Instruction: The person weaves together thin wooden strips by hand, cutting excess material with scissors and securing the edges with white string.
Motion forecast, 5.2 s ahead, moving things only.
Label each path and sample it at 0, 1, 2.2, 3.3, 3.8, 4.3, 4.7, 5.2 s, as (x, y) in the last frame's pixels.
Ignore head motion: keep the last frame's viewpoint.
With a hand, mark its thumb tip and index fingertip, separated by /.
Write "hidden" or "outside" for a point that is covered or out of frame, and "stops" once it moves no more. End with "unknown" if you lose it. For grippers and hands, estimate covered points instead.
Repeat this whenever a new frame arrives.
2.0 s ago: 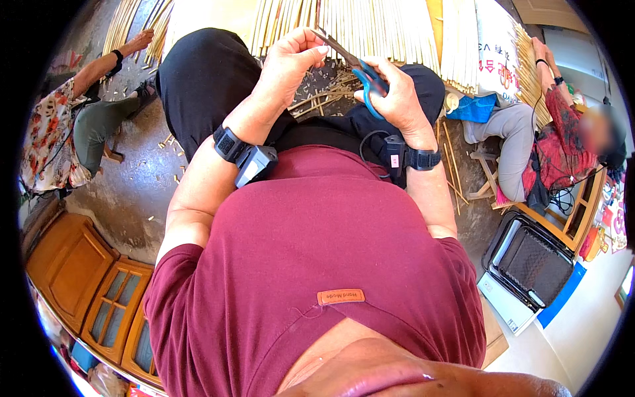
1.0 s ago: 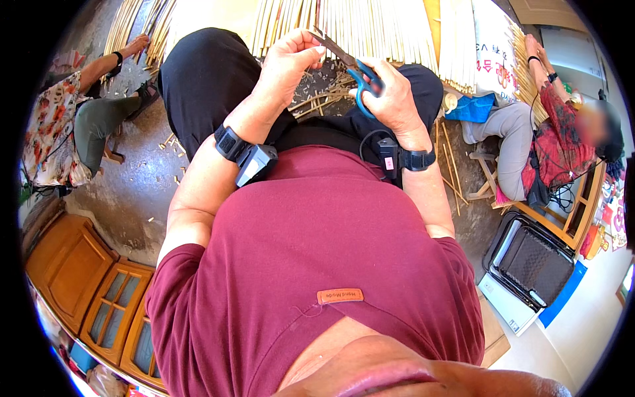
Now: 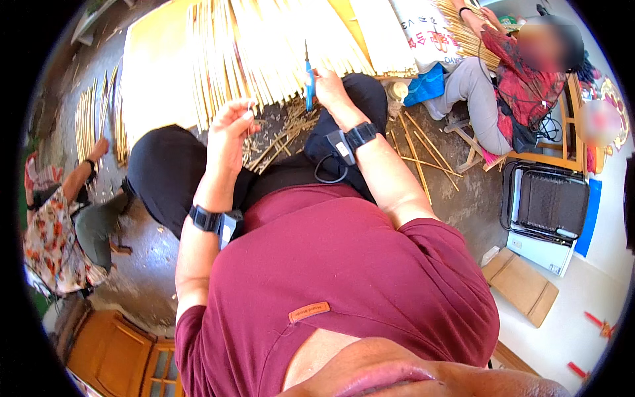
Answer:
blue-handled scissors: (309, 71) (378, 43) (365, 38) stops
left hand: (248, 114)/(250, 103) (246, 125)/(246, 129) (181, 118)/(167, 112) (173, 142)/(154, 134) (168, 137)/(151, 132) (173, 128)/(156, 122) (161, 140)/(143, 135) (156, 159)/(144, 163)
right hand: (300, 73)/(304, 80) (382, 49)/(387, 47) (309, 206)/(300, 208) (289, 394)/outside (199, 168)/(210, 178) (222, 60)/(217, 70) (379, 63)/(370, 65) (397, 96)/(391, 98)

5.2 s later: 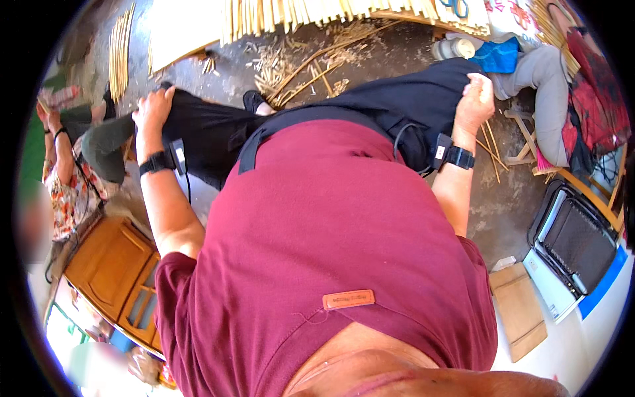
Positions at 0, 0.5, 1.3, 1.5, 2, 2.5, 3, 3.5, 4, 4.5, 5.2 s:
bundle of white string: hidden (460, 64) (460, 64) (460, 64) (472, 70) (494, 82) (388, 83) (377, 69) (378, 71) (375, 73) (407, 67)
left hand: (171, 93)/(161, 96) (171, 85)/(161, 91) (163, 59)/(155, 60) (143, 74)/(137, 72) (132, 102)/(128, 100) (183, 50)/(180, 41) (350, 78)/(360, 75) (306, 47)/(311, 44) (375, 52)/(374, 47) (384, 40)/(386, 37) (104, 157)/(107, 161)
right hand: (475, 74)/(467, 73) (437, 46)/(435, 48) (461, 77)/(457, 74) (451, 78)/(445, 75) (434, 69)/(437, 66) (498, 103)/(488, 88) (399, 116)/(382, 110) (416, 65)/(414, 58) (406, 64)/(405, 52) (387, 65)/(392, 53) (445, 73)/(446, 68)

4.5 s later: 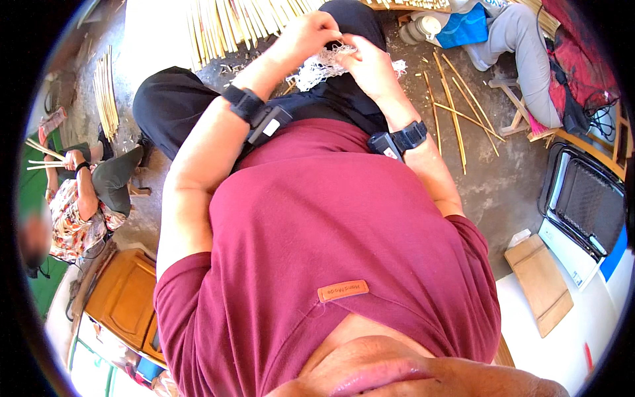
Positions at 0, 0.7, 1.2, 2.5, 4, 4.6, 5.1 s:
bundle of white string: (332, 65) (368, 55) (470, 61) (384, 75) stops
single strand of white string: hidden (150, 133) (171, 109) (120, 158) (104, 259) (113, 257) (116, 244)
left hand: (335, 33)/(337, 30) (104, 182)/(107, 187) (148, 114)/(143, 110) (183, 37)/(189, 31) (146, 388)/(158, 387) outside outside
right hand: (342, 55)/(346, 44) (403, 52)/(403, 46) (491, 65)/(491, 76) (231, 72)/(233, 89) (160, 220)/(189, 199) (195, 235)/(216, 215) (216, 216)/(239, 197)

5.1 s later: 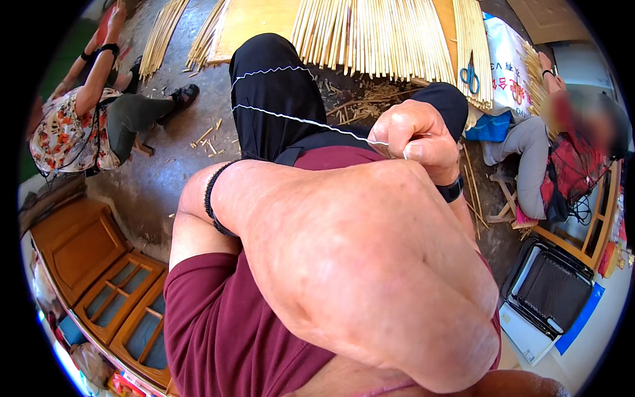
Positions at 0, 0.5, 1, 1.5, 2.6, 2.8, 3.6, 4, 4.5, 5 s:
single strand of white string: (273, 113) (266, 89) (383, 56) (333, 50) (269, 94) (269, 94) (263, 99) (264, 100) (267, 98) (261, 97)
left hand: (408, 358)/(421, 353) (452, 72)/(453, 76) (479, 152)/(473, 154) (436, 110)/(432, 116) (388, 63)/(388, 67) (388, 63)/(388, 67) (380, 64)/(383, 68) (381, 66)/(383, 70) (382, 62)/(383, 66) (365, 45)/(367, 51)
right hand: (413, 159)/(407, 161) (418, 88)/(412, 98) (441, 77)/(428, 66) (418, 82)/(408, 82) (396, 83)/(395, 85) (395, 83)/(393, 85) (391, 85)/(391, 87) (390, 85)/(389, 87) (402, 81)/(400, 83) (389, 92)/(387, 93)

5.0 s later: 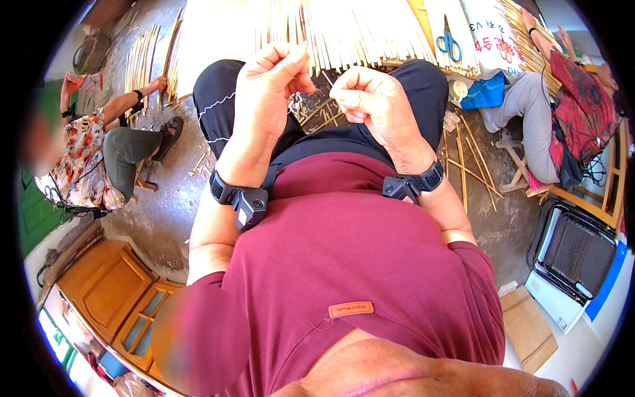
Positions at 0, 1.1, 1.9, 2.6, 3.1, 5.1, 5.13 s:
single strand of white string: (210, 140) (222, 132) (220, 128) (219, 130) (217, 131) stops
sewing needle: (328, 80) hidden (346, 73) (342, 75) (340, 76) (330, 74) (330, 74)
left hand: (298, 51)/(303, 57) (349, 73)/(346, 77) (339, 63)/(341, 66) (332, 65)/(334, 67) (330, 64)/(332, 67) (320, 63)/(321, 66) (320, 63)/(321, 66)
right hand: (338, 94)/(337, 96) (353, 64)/(356, 65) (352, 79)/(350, 80) (345, 80)/(344, 81) (345, 80)/(343, 81) (335, 79)/(332, 80) (335, 79)/(332, 80)

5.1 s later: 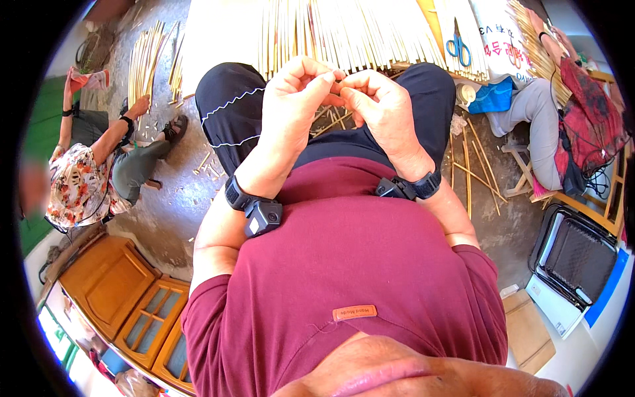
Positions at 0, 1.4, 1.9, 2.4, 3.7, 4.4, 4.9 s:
single strand of white string: (219, 145) (226, 142) (226, 144) (226, 144) (223, 147) (225, 146) (217, 173)
left hand: (330, 74)/(331, 78) (351, 82)/(351, 86) (338, 70)/(342, 72) (334, 71)/(336, 74) (331, 74)/(334, 76) (355, 87)/(356, 90) (381, 271)/(392, 257)
right hand: (344, 90)/(342, 90) (359, 77)/(360, 80) (353, 90)/(351, 92) (350, 93)/(346, 93) (343, 94)/(343, 94) (365, 78)/(367, 80) (382, 69)/(379, 74)

